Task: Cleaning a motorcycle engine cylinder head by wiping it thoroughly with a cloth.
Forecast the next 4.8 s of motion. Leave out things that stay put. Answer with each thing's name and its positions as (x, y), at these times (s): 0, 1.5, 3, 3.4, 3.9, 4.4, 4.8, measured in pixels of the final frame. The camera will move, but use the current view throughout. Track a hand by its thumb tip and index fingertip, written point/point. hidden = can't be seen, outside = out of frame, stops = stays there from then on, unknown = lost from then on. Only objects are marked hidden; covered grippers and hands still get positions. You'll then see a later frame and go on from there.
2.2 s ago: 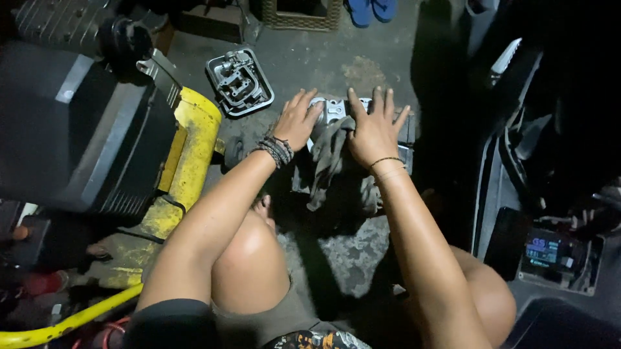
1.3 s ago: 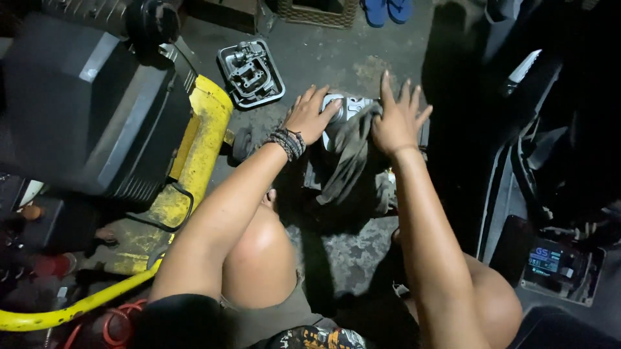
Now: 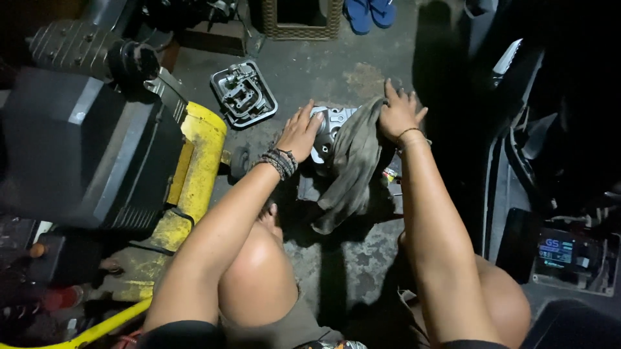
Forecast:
grey cloth rag: (355, 160) (341, 166) (333, 159) (333, 155) (330, 155) (339, 160) (340, 159)
right hand: (384, 108)/(386, 81) (363, 148)/(368, 103) (343, 119)/(359, 79) (356, 127)/(371, 86) (349, 119)/(366, 81) (367, 120)/(384, 84) (372, 115)/(388, 87)

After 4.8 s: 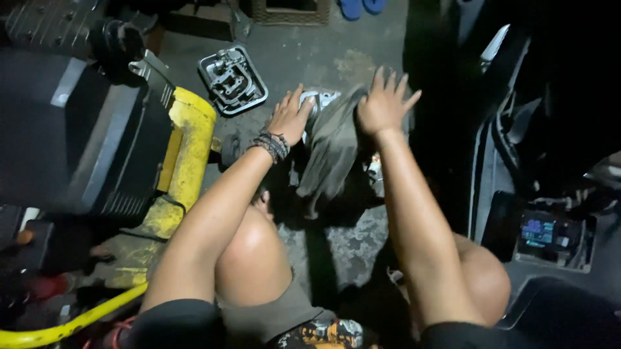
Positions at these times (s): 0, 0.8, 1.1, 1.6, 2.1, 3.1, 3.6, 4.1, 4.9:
grey cloth rag: (333, 145) (339, 156) (330, 151) (327, 172) (352, 166) (362, 153) (362, 140) (361, 152) (348, 142)
left hand: (313, 96)/(298, 85) (350, 113)/(355, 90) (336, 112)/(336, 109) (302, 143)/(314, 134) (326, 113)/(329, 102) (331, 91)/(326, 67) (331, 89)/(326, 72) (332, 92)/(326, 75) (318, 87)/(322, 85)
right hand: (365, 101)/(381, 71) (369, 121)/(392, 91) (356, 149)/(363, 139) (349, 157)/(336, 163) (337, 180)/(345, 184) (341, 153)/(345, 155) (340, 160)/(345, 169) (329, 151)/(336, 162) (321, 159)/(332, 171)

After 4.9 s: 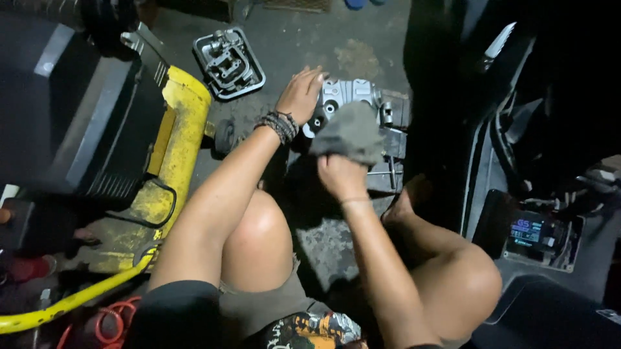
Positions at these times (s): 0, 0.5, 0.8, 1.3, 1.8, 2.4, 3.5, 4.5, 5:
grey cloth rag: (349, 133) (347, 114) (345, 105) (345, 117) (337, 134) (370, 132) (362, 150) (366, 147) (375, 136)
left hand: (322, 75)/(326, 73) (314, 67)/(325, 77) (303, 61)/(316, 64) (298, 62)/(318, 64) (307, 72)/(314, 56) (309, 63)/(316, 59) (309, 68)/(312, 61) (347, 90)/(338, 51) (377, 134)/(386, 97)
right hand: (321, 148)/(332, 162) (323, 138)/(335, 147) (321, 131)/(336, 145) (317, 135)/(334, 144) (311, 157)/(321, 165) (351, 151)/(352, 158) (347, 160)/(347, 166) (362, 151)/(360, 158) (357, 146)/(358, 157)

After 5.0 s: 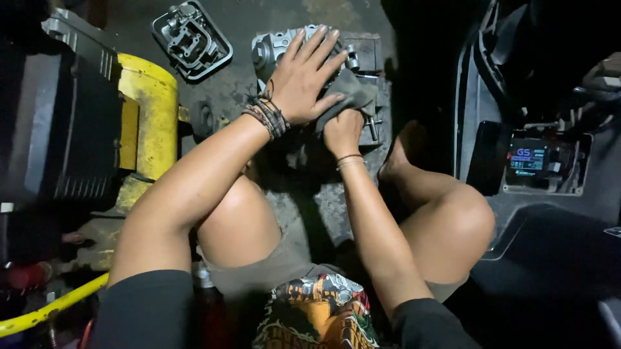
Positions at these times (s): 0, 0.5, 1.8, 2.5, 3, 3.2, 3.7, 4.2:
grey cloth rag: (349, 97) (345, 103) (323, 112) (338, 105) (332, 112) (332, 112) (331, 116) (337, 124)
left hand: (343, 94)/(345, 50) (333, 66)/(332, 26) (308, 57)/(300, 18) (308, 54)/(298, 16) (311, 52)/(301, 18) (311, 55)/(301, 23) (311, 54)/(299, 24) (309, 53)/(296, 21)
right hand: (331, 111)/(336, 123) (329, 129)/(335, 140) (338, 95)/(331, 102) (364, 97)/(355, 89) (352, 75)/(343, 74) (352, 59)/(347, 59) (357, 76)/(351, 82) (361, 88)/(364, 90)

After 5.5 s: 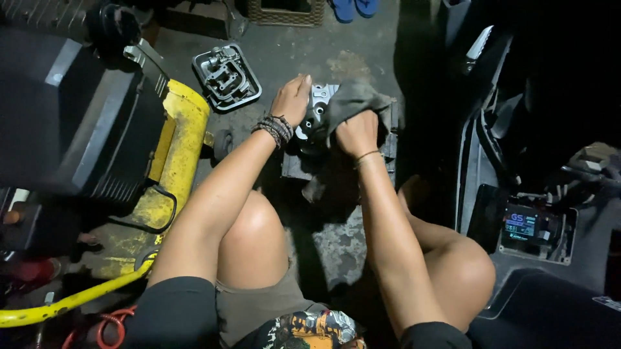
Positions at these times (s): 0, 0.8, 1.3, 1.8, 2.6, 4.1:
grey cloth rag: (355, 103) (352, 113) (339, 95) (334, 99) (320, 119) (335, 102)
left hand: (308, 75)/(310, 75) (305, 83)/(308, 79) (304, 81)/(305, 75) (300, 82)/(302, 80) (301, 84)/(303, 81) (303, 87)/(303, 80)
right hand: (342, 116)/(341, 123) (343, 124)/(347, 130) (332, 91)/(343, 101) (314, 116)/(331, 121) (306, 149)/(324, 150) (325, 117)/(339, 122)

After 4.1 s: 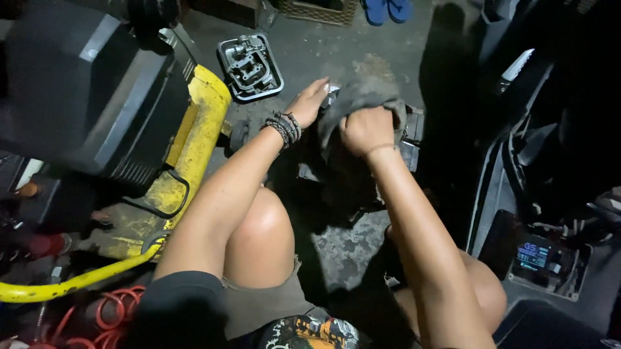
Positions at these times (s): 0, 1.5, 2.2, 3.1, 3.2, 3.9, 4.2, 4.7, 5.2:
grey cloth rag: (359, 105) (353, 132) (348, 166) (351, 151) (357, 153) (361, 155) (355, 158) (349, 145) (367, 141)
left hand: (328, 86)/(328, 78) (323, 81)/(327, 78) (320, 75)/(330, 82) (318, 74)/(328, 80) (316, 74)/(325, 78) (318, 75)/(323, 77) (322, 79)/(321, 78) (328, 88)/(323, 80) (326, 86)/(328, 81)
right hand: (347, 119)/(360, 126) (323, 155)/(327, 162) (314, 183)/(314, 168) (326, 172)/(332, 166) (337, 174)/(346, 160) (346, 160)/(353, 152) (341, 157)/(348, 149) (327, 142)/(334, 136) (338, 144)/(344, 140)

